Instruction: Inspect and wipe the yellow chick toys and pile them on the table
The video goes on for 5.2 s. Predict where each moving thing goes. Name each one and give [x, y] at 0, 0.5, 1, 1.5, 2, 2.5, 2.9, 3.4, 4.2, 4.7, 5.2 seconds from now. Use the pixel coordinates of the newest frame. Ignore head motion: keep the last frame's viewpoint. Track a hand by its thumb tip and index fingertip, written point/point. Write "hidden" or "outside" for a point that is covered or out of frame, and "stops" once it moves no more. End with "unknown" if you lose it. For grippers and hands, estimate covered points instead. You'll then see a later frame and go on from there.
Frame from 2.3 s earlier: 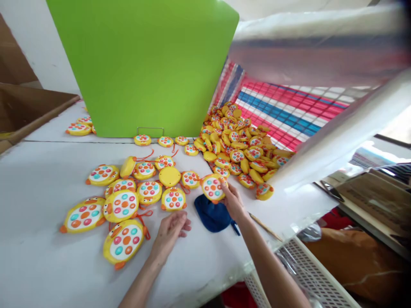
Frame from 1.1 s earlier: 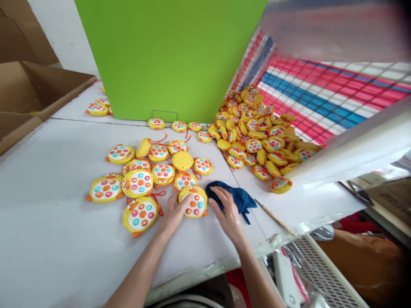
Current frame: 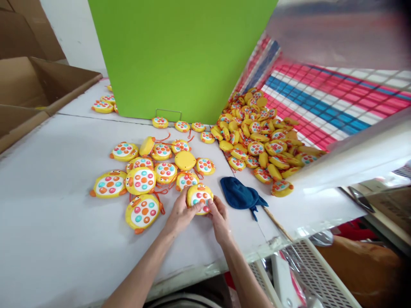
yellow chick toy: [200, 198] [198, 201] [198, 203] [204, 206] [202, 193] [179, 168] [164, 157] [160, 161] stops
yellow chick toy: [207, 137] [207, 137] [207, 137] [207, 137] [207, 137] [207, 137] [207, 137] [207, 137] [207, 147] [195, 189] [198, 197]
yellow chick toy: [143, 211] [143, 211] [143, 211] [143, 211] [143, 211] [145, 208] [146, 190] stops
yellow chick toy: [141, 181] [141, 181] [141, 181] [141, 181] [141, 181] [141, 179] [140, 163] [135, 166] stops
yellow chick toy: [187, 181] [187, 181] [187, 181] [187, 181] [187, 181] [186, 184] [176, 170] stops
left hand: [203, 200]/[197, 186] [195, 195]/[194, 191] [196, 193]/[195, 189] [207, 210]/[201, 191] [195, 194]/[189, 183] [156, 199]/[138, 178] [152, 178]/[138, 163] [198, 201]/[201, 201] [196, 200]/[200, 203] [185, 183]/[190, 182] [200, 202]/[197, 185]
right hand: [209, 199]/[204, 196] [200, 209]/[201, 195] [204, 204]/[201, 198] [208, 202]/[204, 198] [208, 185]/[205, 184] [181, 176]/[192, 163] [166, 167]/[178, 154] [201, 151]/[206, 144] [208, 154]/[206, 145] [205, 203]/[198, 181] [204, 192]/[201, 188]

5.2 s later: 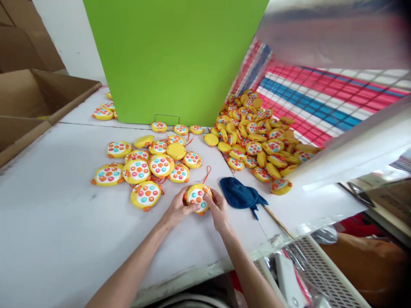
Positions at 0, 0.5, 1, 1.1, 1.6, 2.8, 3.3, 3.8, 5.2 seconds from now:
yellow chick toy: [198, 198] [197, 200] [199, 202] [197, 203] [193, 197] [173, 151] stops
yellow chick toy: [211, 139] [211, 139] [211, 139] [211, 139] [211, 139] [211, 139] [208, 139] [201, 164] [188, 192]
left hand: [200, 202]/[197, 186] [195, 196]/[195, 188] [199, 206]/[199, 188] [199, 206]/[199, 188] [197, 201]/[190, 182] [188, 187]/[187, 189] [189, 188]/[189, 190] [189, 187]/[185, 183] [184, 193]/[185, 179]
right hand: [204, 193]/[201, 189] [205, 192]/[202, 186] [195, 197]/[195, 190] [194, 196]/[195, 191] [200, 184]/[195, 183] [189, 146]/[188, 143] [207, 142]/[208, 135] [213, 165]/[210, 163] [203, 199]/[204, 188]

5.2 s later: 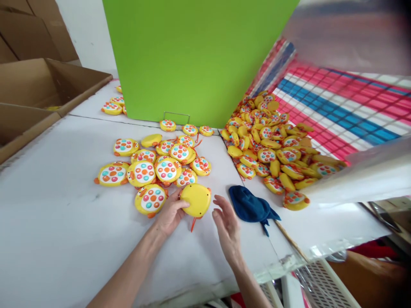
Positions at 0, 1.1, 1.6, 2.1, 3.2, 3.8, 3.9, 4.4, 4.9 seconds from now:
yellow chick toy: [195, 200] [205, 208] [202, 199] [205, 207] [207, 172] [187, 139] stops
yellow chick toy: [234, 151] [234, 151] [234, 151] [234, 151] [234, 151] [232, 147] [233, 148] [222, 172] [208, 217]
left hand: [192, 203]/[194, 187] [203, 213]/[207, 200] [199, 199]/[199, 193] [204, 205]/[202, 198] [200, 200]/[196, 196] [199, 201]/[197, 200] [198, 200]/[197, 200] [199, 197]/[196, 199] [206, 210]/[206, 210]
right hand: [212, 211]/[213, 198] [208, 213]/[207, 203] [209, 202]/[209, 191] [214, 202]/[211, 192] [212, 168]/[210, 169] [228, 153]/[229, 144] [232, 152]/[233, 146] [230, 166]/[226, 164] [210, 199]/[203, 196]

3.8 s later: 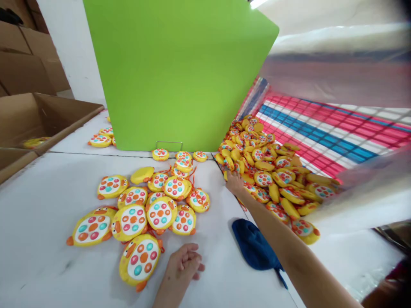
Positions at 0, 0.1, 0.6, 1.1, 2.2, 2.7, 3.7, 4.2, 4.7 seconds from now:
yellow chick toy: [229, 175] [230, 176] [223, 209] [213, 276] [208, 258] [218, 217] [200, 181] stops
yellow chick toy: hidden hidden hidden hidden hidden hidden [224, 167] [212, 215] [218, 274]
left hand: [202, 255]/[199, 249] [201, 253]/[198, 248] [202, 252]/[197, 248] [211, 271]/[211, 266] [214, 273]/[205, 244] [206, 258]/[196, 242] [200, 250]/[200, 249] [202, 255]/[189, 233] [216, 280]/[209, 256]
right hand: [226, 180]/[226, 171] [229, 179]/[229, 172] [231, 202]/[226, 198] [215, 252]/[205, 245] [221, 264]/[213, 252] [226, 221]/[221, 222] [219, 171]/[226, 164] [217, 221]/[214, 208] [226, 289]/[222, 267]

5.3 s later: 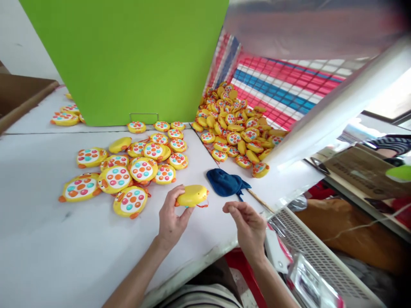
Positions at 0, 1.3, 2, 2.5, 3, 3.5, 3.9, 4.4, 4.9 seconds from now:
yellow chick toy: [192, 196] [196, 202] [197, 202] [196, 203] [192, 205] [197, 202] [198, 187] [175, 159] [175, 159]
left hand: [192, 204]/[184, 191] [191, 196]/[194, 198] [199, 204]/[196, 194] [196, 200]/[195, 194] [192, 198]/[192, 199] [197, 201]/[195, 192] [189, 194]/[187, 192] [187, 193]/[187, 196] [182, 189]/[187, 195]
right hand: [227, 206]/[226, 206] [207, 200]/[201, 198] [202, 202]/[199, 196] [202, 202]/[200, 194] [199, 206]/[196, 195] [203, 200]/[199, 194] [200, 182]/[197, 184] [198, 149]/[198, 140] [212, 157]/[213, 149]

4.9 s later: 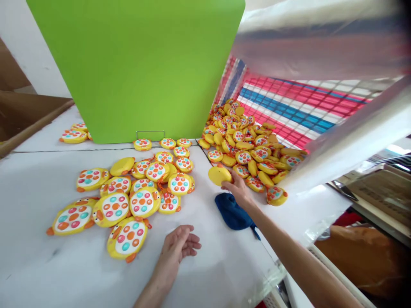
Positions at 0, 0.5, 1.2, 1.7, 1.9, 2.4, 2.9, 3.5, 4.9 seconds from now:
yellow chick toy: [220, 175] [199, 239] [198, 233] [198, 238] [198, 232] [187, 233] [130, 181] stops
yellow chick toy: [229, 177] [229, 177] [229, 177] [229, 177] [229, 177] [229, 177] [229, 177] [227, 175] [188, 227]
left hand: [188, 225]/[193, 229] [188, 224]/[197, 228] [199, 241]/[192, 217] [204, 249]/[195, 220] [204, 245]/[191, 215] [188, 224]/[183, 213] [181, 221]/[182, 221] [186, 224]/[186, 224] [189, 225]/[187, 215]
right hand: [222, 181]/[222, 171] [206, 243]/[201, 229] [209, 233]/[203, 221] [203, 232]/[200, 227] [202, 226]/[199, 223] [197, 233]/[191, 226] [181, 174]/[179, 171] [228, 182]/[231, 174] [201, 234]/[200, 216]

